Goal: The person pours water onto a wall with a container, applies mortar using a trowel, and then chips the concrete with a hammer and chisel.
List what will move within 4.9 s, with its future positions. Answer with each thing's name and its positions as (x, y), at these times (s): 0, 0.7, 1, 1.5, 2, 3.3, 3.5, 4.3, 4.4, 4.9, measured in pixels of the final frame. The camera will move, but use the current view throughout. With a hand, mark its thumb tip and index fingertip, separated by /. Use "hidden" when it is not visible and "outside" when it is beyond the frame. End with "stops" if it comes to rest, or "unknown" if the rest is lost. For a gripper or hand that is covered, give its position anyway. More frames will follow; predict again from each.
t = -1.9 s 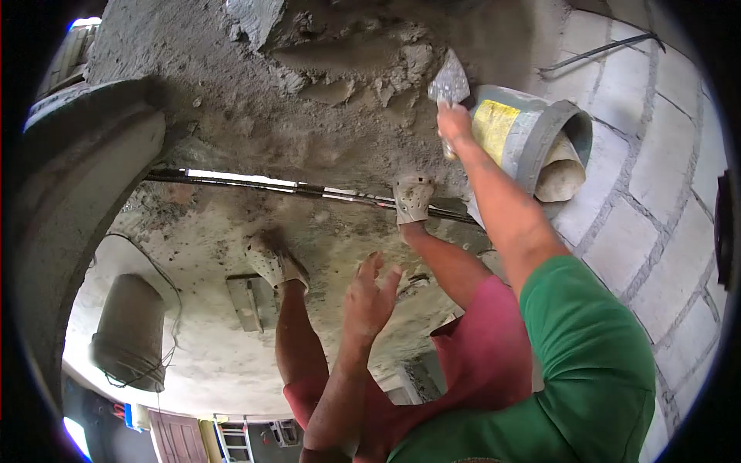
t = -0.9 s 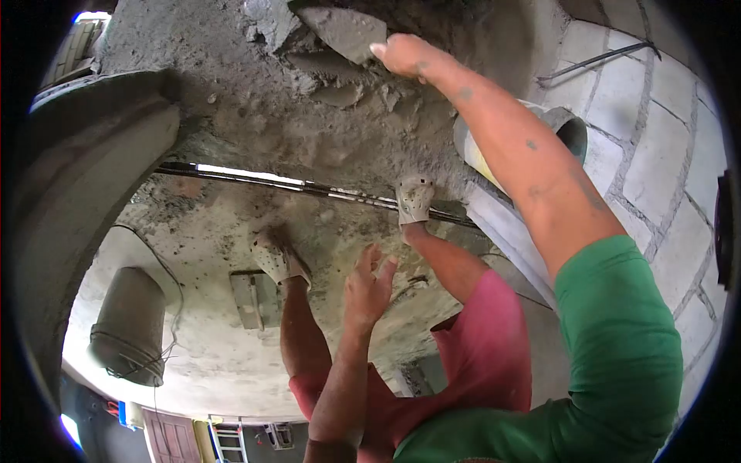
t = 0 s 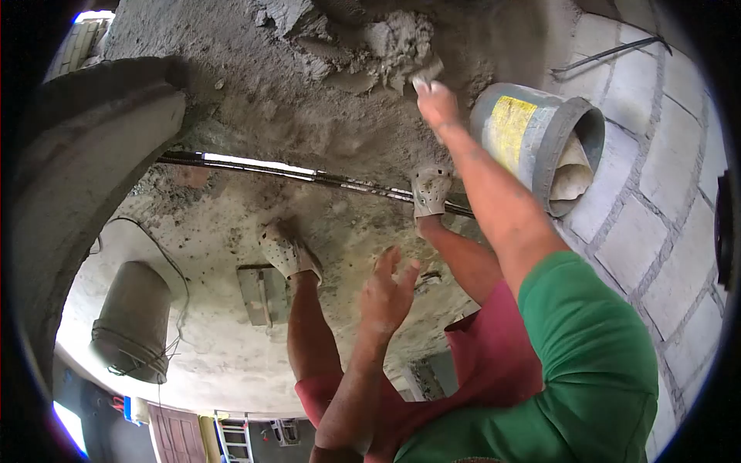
pointed mortar trowel with yellow handle: (417, 67) outside (440, 31) (449, 67) (402, 57) (260, 178) (235, 175) (229, 151) (230, 159) (211, 183)
left hand: (415, 266)/(393, 249) (410, 257)/(390, 242) (415, 255)/(394, 240) (414, 255)/(393, 240) (421, 257)/(402, 242) (398, 296)/(381, 278) (398, 305)/(384, 286) (395, 309)/(381, 286) (395, 311)/(382, 289) (397, 323)/(383, 297)
right hand: (420, 86)/(428, 95) (435, 26)/(439, 22) (455, 73)/(466, 76) (462, 89)/(467, 107) (408, 66)/(410, 84) (288, 186)/(301, 201) (252, 186)/(263, 196) (247, 173)/(261, 175) (247, 171)/(257, 190) (233, 203)/(237, 197)

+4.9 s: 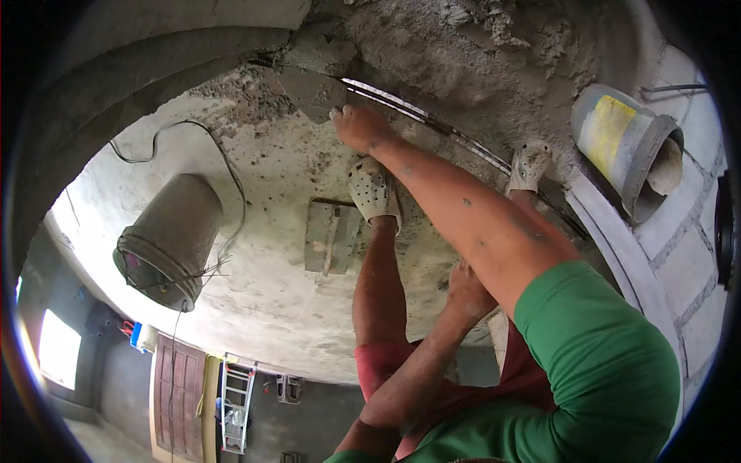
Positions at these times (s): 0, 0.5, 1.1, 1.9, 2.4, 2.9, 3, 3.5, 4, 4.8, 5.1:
pointed mortar trowel with yellow handle: (316, 95) (354, 55) (337, 72) (585, 101) (546, 51) (527, 44) (532, 53) (436, 96) (319, 123) (306, 118) (316, 79)
left hand: (509, 279)/(500, 247) (522, 254)/(502, 233) (519, 257)/(503, 235) (542, 244)/(524, 225) (542, 237)/(522, 218) (542, 237)/(520, 217) (542, 240)/(520, 221) (524, 257)/(502, 234) (514, 263)/(500, 241) (517, 261)/(506, 241) (514, 272)/(503, 250)
right hand: (337, 120)/(343, 116) (385, 71)/(401, 70) (360, 89)/(361, 111) (575, 118)/(572, 128) (560, 79)/(566, 88) (535, 58)/(531, 74) (542, 67)/(537, 82) (468, 121)/(487, 115) (347, 131)/(358, 140) (334, 133)/(350, 128) (335, 105)/(342, 103)

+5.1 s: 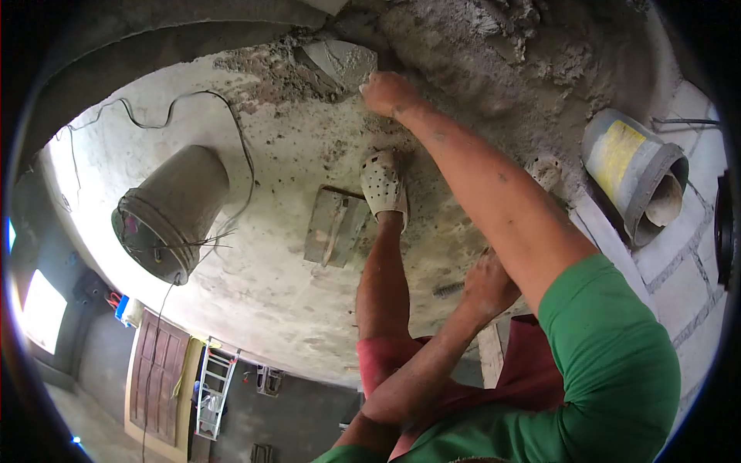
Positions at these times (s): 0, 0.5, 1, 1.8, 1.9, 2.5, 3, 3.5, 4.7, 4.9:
pointed mortar trowel with yellow handle: (347, 66) (342, 61) (398, 47) (316, 99) (313, 99) (306, 81) (355, 98) (347, 107) (393, 79) (392, 68)
left hand: (521, 273)/(511, 251) (521, 274)/(512, 248) (528, 261)/(518, 237) (524, 270)/(515, 249) (520, 273)/(512, 248) (514, 279)/(507, 247) (522, 300)/(521, 270) (529, 308)/(526, 284) (534, 286)/(524, 267) (533, 280)/(525, 259)
right hand: (363, 93)/(369, 93) (363, 90)/(370, 87) (413, 71)/(425, 72) (345, 123)/(356, 117) (335, 127)/(348, 122) (325, 105)/(337, 106) (367, 127)/(376, 130) (374, 130)/(387, 137) (414, 122)/(424, 118) (409, 113)/(417, 107)

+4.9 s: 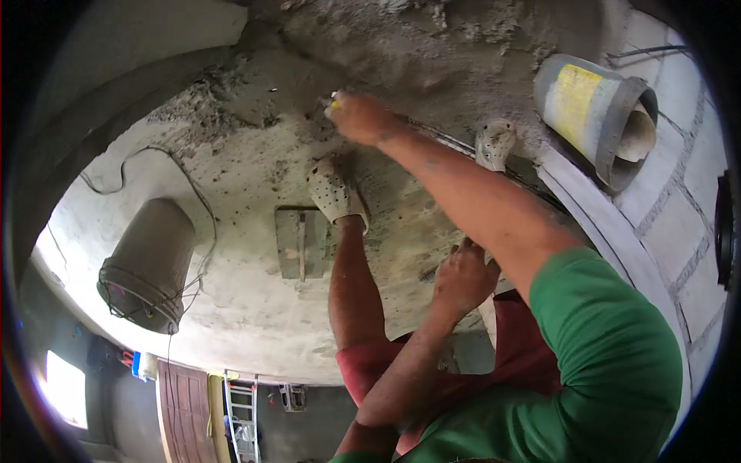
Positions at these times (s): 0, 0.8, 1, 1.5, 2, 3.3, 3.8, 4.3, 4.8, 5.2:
pointed mortar trowel with yellow handle: (301, 79) (628, 174) (683, 283) (580, 417) (549, 419) (541, 418) (542, 418) (550, 444) (516, 371) (383, 100)
left hand: (495, 262)/(484, 241) (423, 309)/(399, 286) (373, 403)/(344, 381) (274, 422)/(253, 397) (339, 427)/(318, 408) (367, 437)/(351, 420) (346, 431)/(335, 418) (354, 430)/(322, 410) (387, 403)/(334, 379) (394, 384)/(357, 369)
right hand: (328, 120)/(337, 109) (607, 209)/(589, 220) (641, 301)/(623, 303) (552, 413)/(547, 406) (532, 408)/(524, 410) (531, 404)/(526, 408) (533, 402)/(529, 406) (548, 421)/(540, 411) (506, 351)/(503, 333) (399, 135)/(411, 139)

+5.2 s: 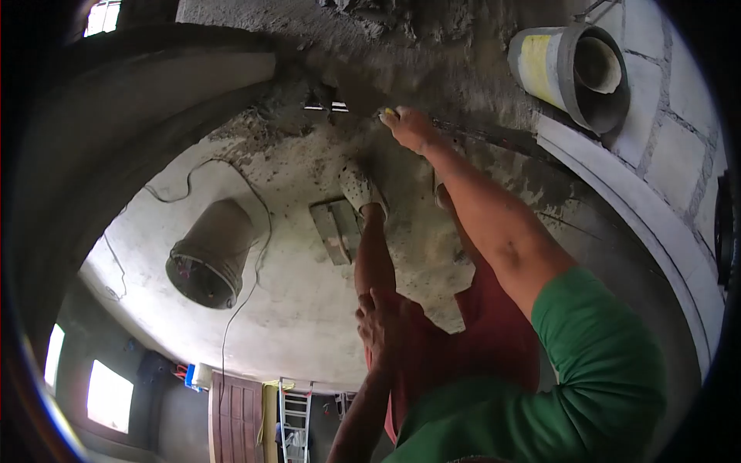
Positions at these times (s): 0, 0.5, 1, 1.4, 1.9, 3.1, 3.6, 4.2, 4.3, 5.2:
pointed mortar trowel with yellow handle: (362, 96) (391, 44) (385, 49) (354, 49) (440, 39) (441, 41) (449, 44) stops
left hand: (404, 305)/(373, 289) (382, 286)/(353, 271) (385, 286)/(355, 272) (387, 278)/(357, 265) (390, 276)/(361, 262) (398, 280)/(372, 266) (407, 300)/(383, 288) (400, 313)/(364, 300) (404, 313)/(367, 301) (427, 316)/(392, 304)
right hand: (382, 117)/(396, 120) (419, 49)/(431, 49) (407, 56)/(408, 64) (376, 55)/(387, 61) (458, 49)/(467, 48) (470, 56)/(477, 46) (501, 281)/(511, 256) (471, 315)/(496, 292) (472, 313)/(496, 292) (483, 318)/(501, 299)

